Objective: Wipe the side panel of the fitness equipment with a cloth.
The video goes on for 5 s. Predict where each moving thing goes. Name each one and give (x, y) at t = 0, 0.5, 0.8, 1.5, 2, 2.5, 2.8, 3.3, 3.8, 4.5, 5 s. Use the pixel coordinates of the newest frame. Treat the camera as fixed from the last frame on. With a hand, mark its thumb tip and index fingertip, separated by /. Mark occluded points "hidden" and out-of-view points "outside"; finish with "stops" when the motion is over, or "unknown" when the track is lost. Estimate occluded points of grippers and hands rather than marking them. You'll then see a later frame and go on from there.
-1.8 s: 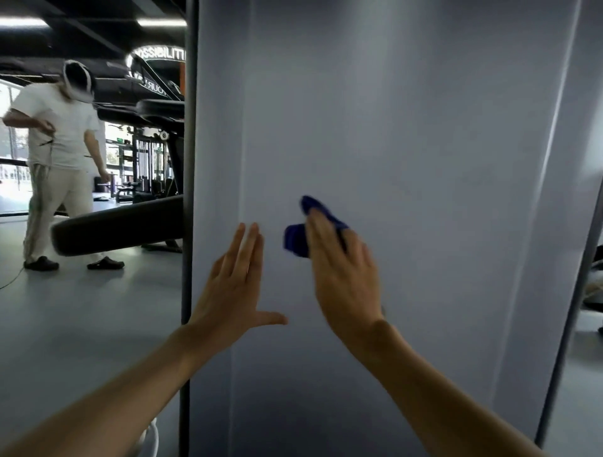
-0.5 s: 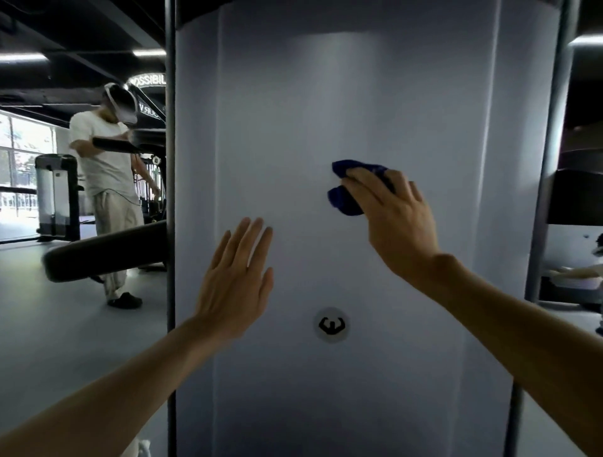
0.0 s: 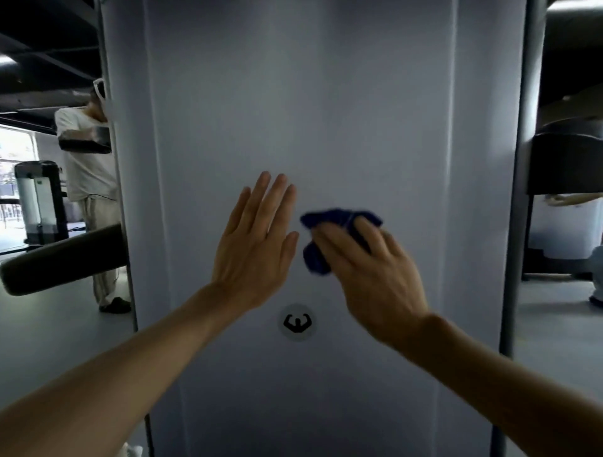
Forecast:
blue cloth: (337, 237) (359, 158) (353, 321) (373, 237) (384, 313) (397, 326) (442, 177) (323, 296) (395, 292) (309, 268) (384, 239)
left hand: (291, 226)/(283, 184) (298, 234)/(285, 192) (303, 234)/(298, 191) (333, 247)/(331, 202) (336, 246)/(332, 203) (340, 251)/(331, 205) (342, 251)/(331, 204) (299, 250)/(302, 211) (297, 260)/(298, 217) (272, 250)/(287, 217) (285, 265)/(285, 219)
right hand: (348, 268)/(323, 231) (372, 182)/(355, 147) (375, 332)/(341, 312) (393, 243)/(368, 227) (410, 328)/(372, 313) (417, 342)/(385, 317) (444, 200)/(443, 164) (330, 319)/(324, 288) (387, 324)/(401, 288) (307, 300)/(307, 256) (370, 277)/(386, 230)

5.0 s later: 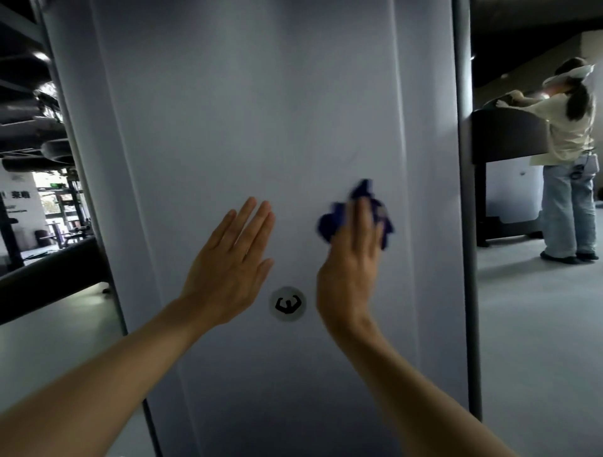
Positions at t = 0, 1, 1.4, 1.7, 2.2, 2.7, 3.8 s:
blue cloth: (355, 218) (401, 133) (408, 282) (413, 162) (426, 203) (432, 250) (350, 303)
left hand: (269, 253)/(263, 211) (273, 237)/(275, 201) (373, 214)/(381, 174) (382, 224)/(382, 175) (382, 229)/(396, 194) (382, 229)/(397, 196) (379, 225)/(399, 198)
right hand: (347, 253)/(356, 209) (408, 157)/(397, 126) (427, 309)/(404, 274) (419, 190)/(411, 157) (438, 225)/(421, 198) (451, 271)/(427, 241) (351, 322)/(338, 293)

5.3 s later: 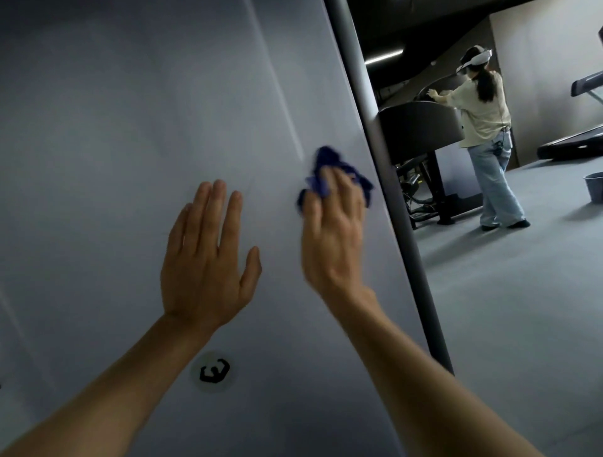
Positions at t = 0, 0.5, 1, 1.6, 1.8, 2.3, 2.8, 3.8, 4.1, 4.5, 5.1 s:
blue cloth: (334, 183) (357, 187) (316, 225) (247, 287) (225, 331) (117, 441) outside (52, 404) (56, 456) (56, 456) outside
left hand: (248, 239)/(225, 190) (244, 242)/(227, 193) (242, 258)/(226, 210) (204, 317)/(194, 271) (145, 410)/(134, 351) outside/(45, 440) (39, 447)/(6, 424) (65, 406)/(34, 388) outside/(39, 451) outside/(31, 456) outside
right hand: (316, 192)/(331, 168) (343, 190)/(356, 169) (312, 246)/(305, 216) (262, 315)/(227, 285) (249, 354)/(214, 336) outside/(63, 444) outside (69, 407)/(44, 367) (77, 410)/(54, 371) (84, 413)/(58, 383) (107, 419)/(72, 385)

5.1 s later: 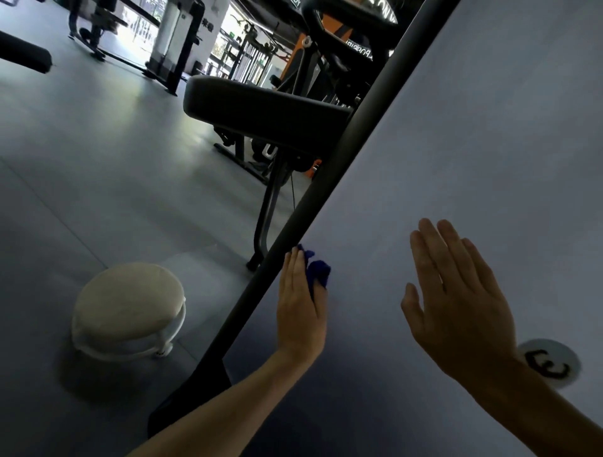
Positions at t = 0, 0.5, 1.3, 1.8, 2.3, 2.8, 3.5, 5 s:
blue cloth: (312, 270) (368, 226) (357, 307) (402, 353) (445, 314) (385, 334) (386, 278) (339, 216)
left hand: (321, 273)/(300, 249) (376, 240)/(360, 206) (368, 318)/(349, 279) (414, 382)/(407, 333) (439, 332)/(453, 295) (380, 348)/(399, 323) (392, 297)/(387, 262) (342, 217)/(336, 196)
right hand: (414, 280)/(428, 232) (456, 281)/(475, 229) (504, 319)/(499, 262) (507, 333)/(491, 278) (504, 330)/(503, 278) (445, 334)/(445, 286) (444, 338)/(443, 289) (495, 322)/(497, 268)

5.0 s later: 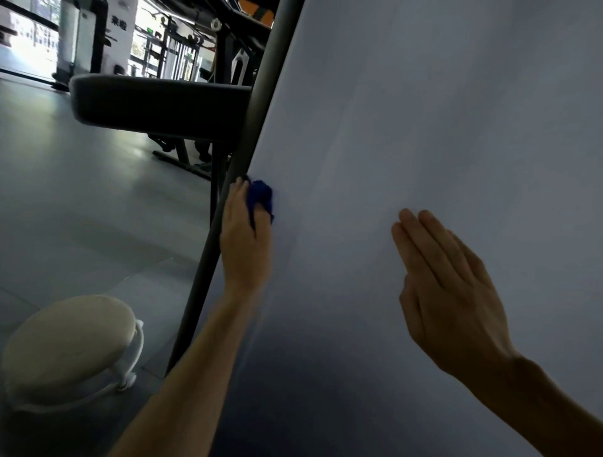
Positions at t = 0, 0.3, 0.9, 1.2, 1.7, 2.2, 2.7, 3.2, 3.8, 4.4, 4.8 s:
blue cloth: (256, 202) (307, 159) (357, 191) (381, 212) (328, 350) (426, 273) (411, 295) (399, 372) (435, 376) (552, 300) (443, 366)
left hand: (258, 202)/(250, 182) (314, 167)/(298, 137) (358, 212)/(363, 178) (380, 235)/(382, 194) (308, 344)/(354, 352) (408, 289)/(436, 257) (376, 292)/(432, 291) (386, 383)/(421, 372) (415, 371)/(455, 362) (520, 303)/(556, 279) (415, 364)/(452, 349)
right hand: (415, 274)/(406, 222) (447, 270)/(445, 217) (471, 312)/(502, 253) (470, 313)/(499, 256) (456, 332)/(470, 281) (478, 342)/(504, 291) (480, 352)/(522, 291) (489, 372)/(530, 317) (512, 382)/(560, 327) (554, 394)/(584, 331) (461, 417)/(519, 382)

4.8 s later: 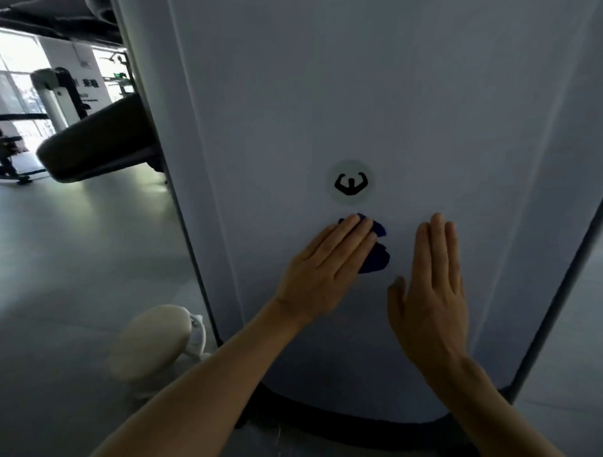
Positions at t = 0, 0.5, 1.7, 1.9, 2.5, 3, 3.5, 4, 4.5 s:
blue cloth: (366, 244) (323, 248) (375, 212) (324, 197) (360, 181) (416, 245) (447, 89) (444, 192) (437, 276)
left hand: (348, 253)/(363, 227) (338, 266)/(312, 235) (363, 224)/(361, 188) (311, 212)/(310, 174) (337, 185)/(358, 157) (401, 258)/(428, 232) (419, 108)/(435, 73) (407, 186)/(440, 161) (405, 263)/(445, 256)
right hand: (404, 279)/(432, 230) (412, 269)/(429, 228) (380, 294)/(426, 228) (384, 293)/(425, 230) (388, 294)/(422, 231) (417, 289)/(457, 232) (440, 250)/(525, 184) (431, 294)/(498, 229) (438, 286)/(510, 228)

